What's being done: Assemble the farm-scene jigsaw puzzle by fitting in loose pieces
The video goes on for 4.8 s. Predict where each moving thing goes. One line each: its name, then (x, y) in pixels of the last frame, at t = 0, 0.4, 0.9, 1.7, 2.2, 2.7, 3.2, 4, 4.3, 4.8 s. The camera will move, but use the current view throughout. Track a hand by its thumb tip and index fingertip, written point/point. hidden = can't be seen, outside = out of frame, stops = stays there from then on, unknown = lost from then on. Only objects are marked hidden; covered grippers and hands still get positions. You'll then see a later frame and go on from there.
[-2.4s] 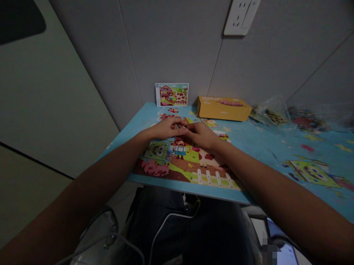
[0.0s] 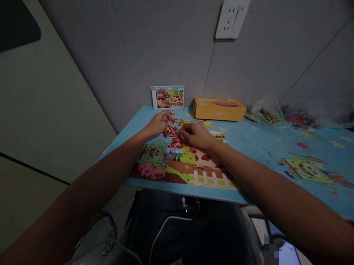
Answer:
left hand: (167, 128)/(173, 121) (165, 128)/(173, 128) (167, 131)/(175, 133) (168, 134)/(176, 134) (169, 134)/(168, 131) (171, 134)/(166, 134) (168, 137)/(165, 132) (170, 142)/(169, 131) (171, 142)/(170, 132) (173, 141)/(170, 132)

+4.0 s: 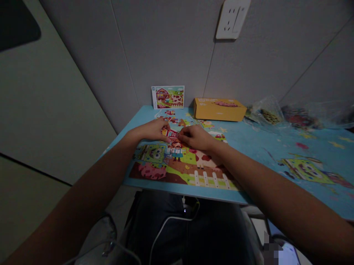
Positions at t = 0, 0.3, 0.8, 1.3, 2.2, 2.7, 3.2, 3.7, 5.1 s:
red puzzle piece with a white stripe and yellow patch: (160, 118) (160, 118) (160, 118) hidden hidden hidden (161, 120) (162, 120) (174, 127)
left hand: (170, 142)/(169, 131) (171, 142)/(170, 132) (174, 141)/(170, 132) (173, 145)/(171, 133) (164, 122)/(164, 115) (165, 126)/(165, 120) (164, 123)/(163, 121) (165, 123)/(164, 119) (172, 125)/(174, 122)
right hand: (180, 137)/(184, 142) (181, 138)/(183, 142) (181, 138)/(183, 142) (181, 139)/(182, 143) (182, 136)/(184, 141) (189, 127)/(188, 129) (190, 128)/(189, 130) (189, 129)/(188, 131) (180, 135)/(183, 139)

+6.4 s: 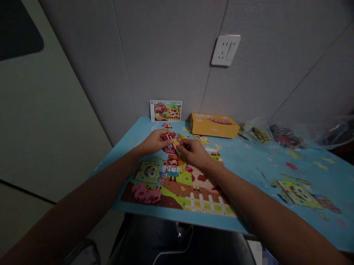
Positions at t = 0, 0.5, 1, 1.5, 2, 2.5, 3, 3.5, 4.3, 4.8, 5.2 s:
red puzzle piece with a white stripe and yellow patch: (173, 141) (177, 139) (177, 140) (179, 142) (180, 145) (181, 146) (181, 145) (181, 145) hidden hidden hidden
red puzzle piece with a round purple window: hidden hidden hidden hidden (157, 134) (157, 135) (156, 135) (165, 131) (175, 142) (176, 143) (178, 142)
left hand: (175, 143)/(173, 141) (175, 143)/(175, 137) (163, 131)/(165, 127) (165, 133)/(166, 128) (160, 137)/(156, 134) (161, 138)/(155, 134) (160, 138)/(152, 134) (165, 129)/(165, 128) (172, 136)/(171, 140) (174, 143)/(175, 143) (165, 127)/(159, 124)
right hand: (178, 147)/(181, 152) (183, 140)/(183, 145) (179, 144)/(181, 149) (185, 142)/(185, 147) (186, 145)/(185, 145) (186, 145)/(185, 145) (186, 146)/(185, 145) (185, 144)/(185, 144) (181, 143)/(184, 149) (181, 144)/(183, 150) (186, 143)/(187, 147)

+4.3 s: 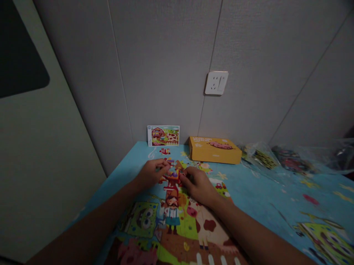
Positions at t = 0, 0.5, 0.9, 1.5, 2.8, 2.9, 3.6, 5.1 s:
red barn-door puzzle piece: (165, 151) (165, 151) (165, 151) (162, 149) (162, 186) stops
left hand: (170, 167)/(169, 172) (173, 176)/(174, 175) (163, 154)/(157, 150) (168, 152)/(163, 148) (162, 199)/(163, 187) (162, 196)/(162, 186) (161, 198)/(163, 186) (163, 196)/(167, 186)

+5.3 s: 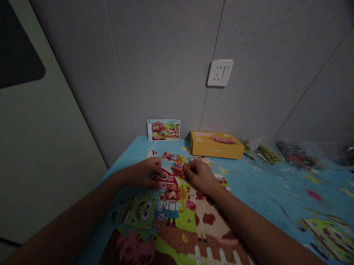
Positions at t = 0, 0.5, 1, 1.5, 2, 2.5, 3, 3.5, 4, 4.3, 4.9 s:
red barn-door puzzle piece: (159, 178) (159, 178) (159, 178) (159, 179) (157, 179) (157, 179) (156, 184) (154, 190) stops
left hand: (164, 190)/(165, 180) (162, 187)/(165, 179) (161, 186)/(156, 176) (159, 188)/(156, 175) (157, 191)/(156, 178) (158, 190)/(157, 176) (161, 180)/(160, 174) (160, 189)/(157, 183) (159, 190)/(156, 185) (158, 187)/(158, 183) (160, 180)/(161, 178)

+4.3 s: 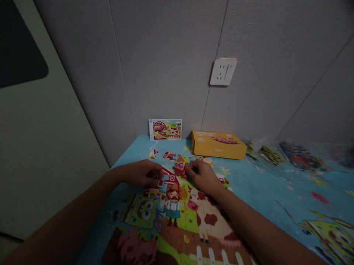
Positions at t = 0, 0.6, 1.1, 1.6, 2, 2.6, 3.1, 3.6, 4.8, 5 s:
red puzzle piece with a round purple window: (180, 168) (180, 168) (180, 167) (180, 167) (180, 167) (180, 167) (180, 167) (180, 167) (173, 179) (173, 178)
red barn-door puzzle piece: (154, 189) (154, 187) (155, 188) (158, 181) (157, 185) (160, 188) (158, 190) (158, 190) (157, 188) (156, 183)
left hand: (159, 186)/(160, 182) (162, 179)/(163, 177) (160, 186)/(159, 182) (163, 174)/(162, 173) (162, 195)/(163, 188) (166, 204)/(164, 194) (158, 212)/(164, 190) (158, 209)/(163, 188) (159, 203)/(163, 187) (157, 197)/(159, 182)
right hand: (188, 167)/(190, 174) (187, 167)/(191, 174) (188, 167)/(190, 174) (188, 167)/(190, 174) (187, 168)/(191, 174) (187, 167)/(190, 175) (187, 167)/(190, 174) (187, 167)/(191, 174) (181, 185)/(189, 192) (181, 183)/(185, 190)

